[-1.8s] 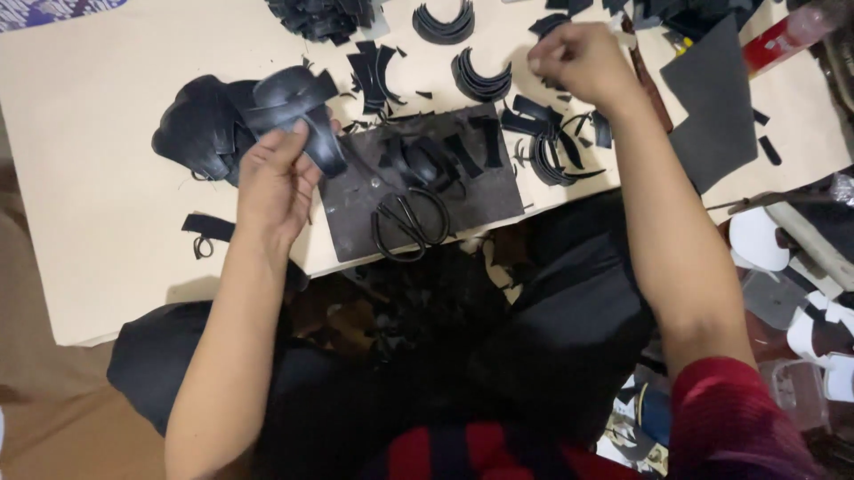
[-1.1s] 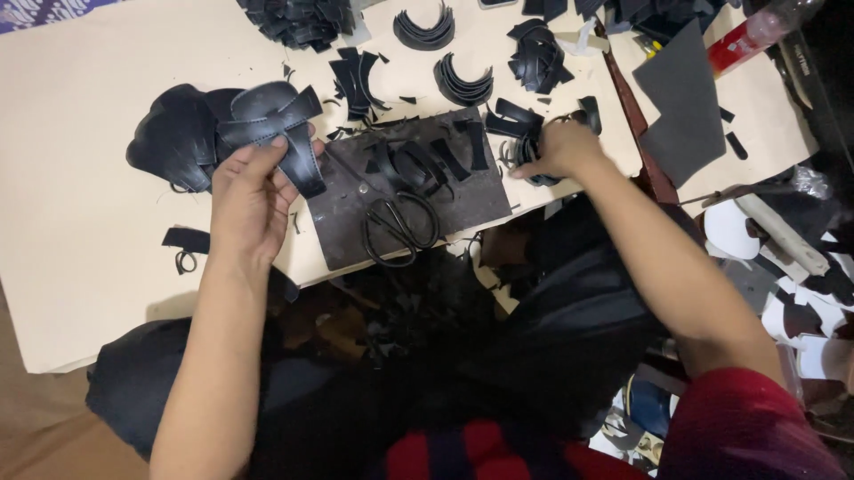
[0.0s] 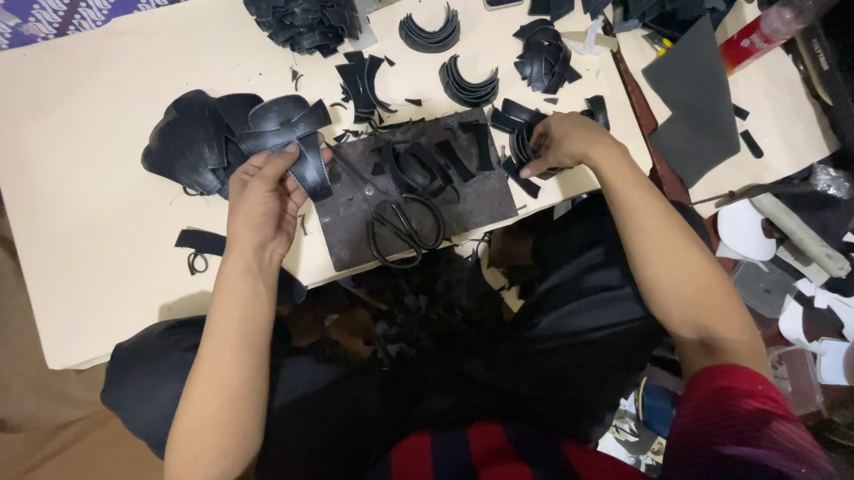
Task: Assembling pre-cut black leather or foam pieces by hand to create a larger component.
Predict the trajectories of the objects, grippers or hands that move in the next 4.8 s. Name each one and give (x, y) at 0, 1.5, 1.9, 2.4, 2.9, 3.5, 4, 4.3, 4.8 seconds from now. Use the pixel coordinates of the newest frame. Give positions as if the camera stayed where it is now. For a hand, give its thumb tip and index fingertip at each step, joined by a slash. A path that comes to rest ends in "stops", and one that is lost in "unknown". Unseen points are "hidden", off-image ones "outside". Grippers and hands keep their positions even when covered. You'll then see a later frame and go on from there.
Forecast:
black leather sandal upper with cross strap: (288, 135) (329, 145) (320, 128) (301, 122) (307, 127) (274, 122) (277, 125) stops
curved black leather strip: hidden (440, 82) (362, 147) (369, 138) (374, 147) (368, 141) (371, 139) (369, 151) (492, 17)
loose bunch of curved black strips: (527, 149) hidden (515, 165) stops
left hand: (304, 139)/(297, 153) (337, 157)/(339, 154) (341, 149)/(345, 146) (329, 144)/(331, 135) (327, 141)/(334, 130) (317, 136)/(324, 125) (318, 139)/(324, 127) (327, 140)/(329, 132) (290, 143)/(320, 120)
right hand: (523, 178)/(535, 152) (445, 103)/(447, 85) (375, 148)/(356, 152) (388, 149)/(384, 110) (384, 163)/(379, 133) (396, 156)/(387, 124) (409, 153)/(403, 119) (394, 164)/(386, 138) (488, 45)/(501, 32)

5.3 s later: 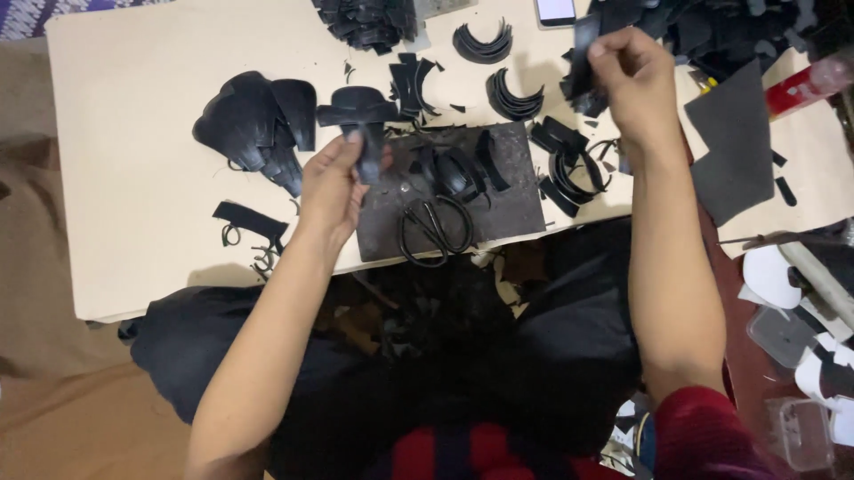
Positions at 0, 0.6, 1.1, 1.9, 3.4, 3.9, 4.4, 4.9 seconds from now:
black leather sandal upper with cross strap: (360, 119) (320, 98) (318, 100) (333, 107) (375, 121) (378, 116) (379, 118) (396, 129)
curved black leather strip: (582, 56) (523, 77) (493, 83) hidden hidden hidden hidden hidden
curved black leather strip: hidden hidden hidden (553, 174) (439, 148) (446, 142) (435, 145) (439, 144)
left hand: (358, 137)/(371, 133) (328, 118)/(323, 118) (325, 119)/(321, 123) (338, 128)/(339, 129) (404, 144)/(397, 139) (403, 143)/(395, 136) (394, 146)/(396, 148) (397, 153)/(405, 163)
right hand: (598, 43)/(599, 53) (528, 84)/(532, 79) (502, 83)/(501, 73) (563, 198)/(559, 190) (449, 177)/(444, 125) (431, 164)/(428, 132) (405, 148)/(413, 136) (410, 160)/(413, 151)

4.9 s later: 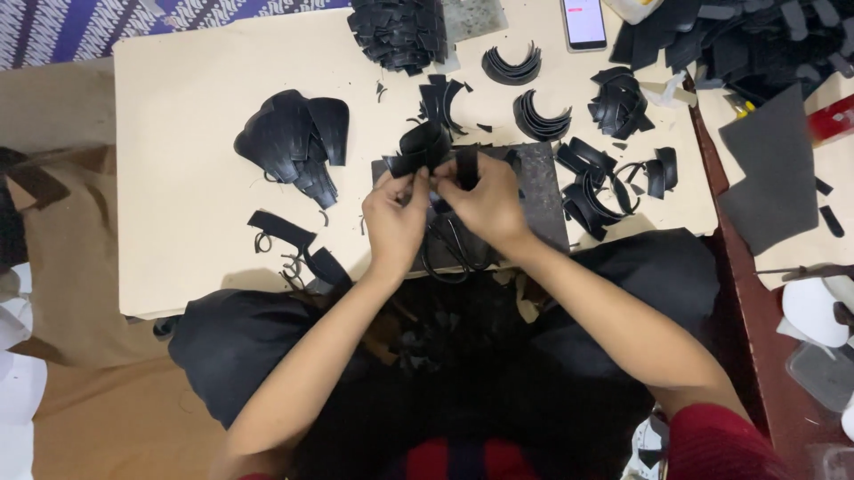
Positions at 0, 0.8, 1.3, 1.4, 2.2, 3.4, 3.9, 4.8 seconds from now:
black leather sandal upper with cross strap: (423, 149) (416, 133) (419, 141) (419, 141) (432, 151) (426, 139) (432, 142) (433, 135)
left hand: (423, 173)/(430, 182) (420, 162)/(413, 159) (428, 172)/(421, 163) (427, 171)/(421, 164) (433, 171)/(433, 163) (431, 163)/(430, 155) (434, 171)/(434, 165) (428, 164)/(425, 157)
right hand: (436, 179)/(439, 171) (452, 170)/(452, 151) (447, 158)/(447, 144) (442, 162)/(443, 147) (450, 172)/(451, 165) (438, 159)/(438, 154) (448, 167)/(452, 152) (450, 161)/(457, 146)

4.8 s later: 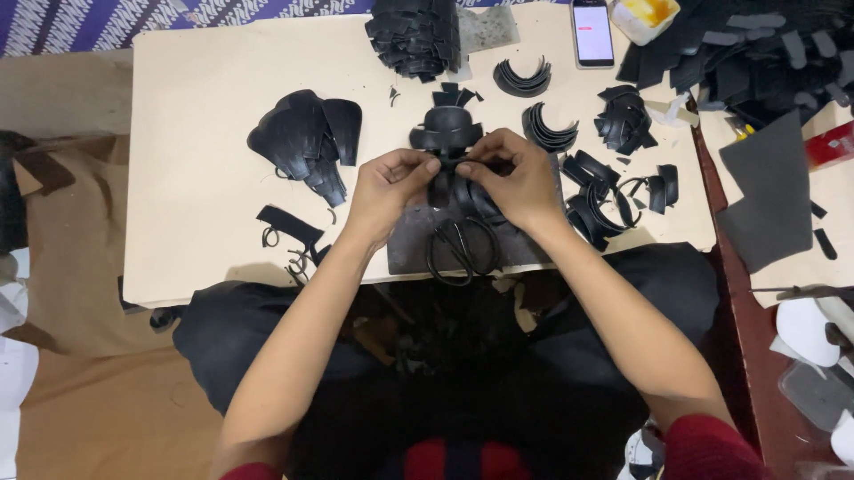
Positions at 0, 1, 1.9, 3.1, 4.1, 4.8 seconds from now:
black leather sandal upper with cross strap: (447, 139) (447, 120) (442, 139) (452, 154) (461, 181) (460, 187)
curved black leather strip: (474, 163) (458, 146) (450, 159) (471, 177) (484, 205) (491, 197)
left hand: (440, 166)/(437, 160) (416, 151)/(418, 147) (415, 154)/(396, 122) (459, 175)/(452, 172) (471, 205)/(457, 204) (470, 215)/(466, 196)
right hand: (462, 164)/(469, 150) (464, 152)/(466, 147) (458, 162)/(455, 152) (489, 185)/(478, 167) (478, 214)/(483, 198) (550, 190)/(539, 169)

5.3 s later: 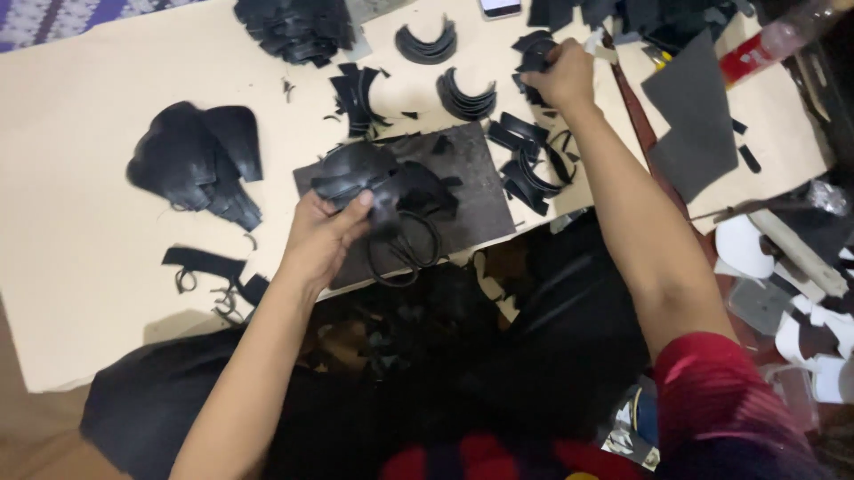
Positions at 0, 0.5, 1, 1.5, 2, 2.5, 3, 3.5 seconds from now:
black leather sandal upper with cross strap: (360, 176) (343, 149) (350, 143) (349, 147) (348, 149) (348, 144) stops
curved black leather strip: (382, 191) (361, 171) (365, 167) (361, 169) (371, 176) (363, 168) (361, 167) (356, 164)
left hand: (374, 197)/(373, 191) (369, 193)/(352, 170) (366, 196)/(353, 169) (346, 173)/(345, 181) (350, 169)/(340, 172) (337, 167)/(338, 177) (340, 167)/(338, 179) (345, 175)/(349, 170)
right hand: (523, 77)/(553, 62) (449, 142)/(456, 127) (431, 140)/(423, 148) (393, 142)/(402, 166) (370, 166)/(371, 158) (374, 169)/(367, 162) (374, 166)/(369, 158) (377, 167)/(369, 171)

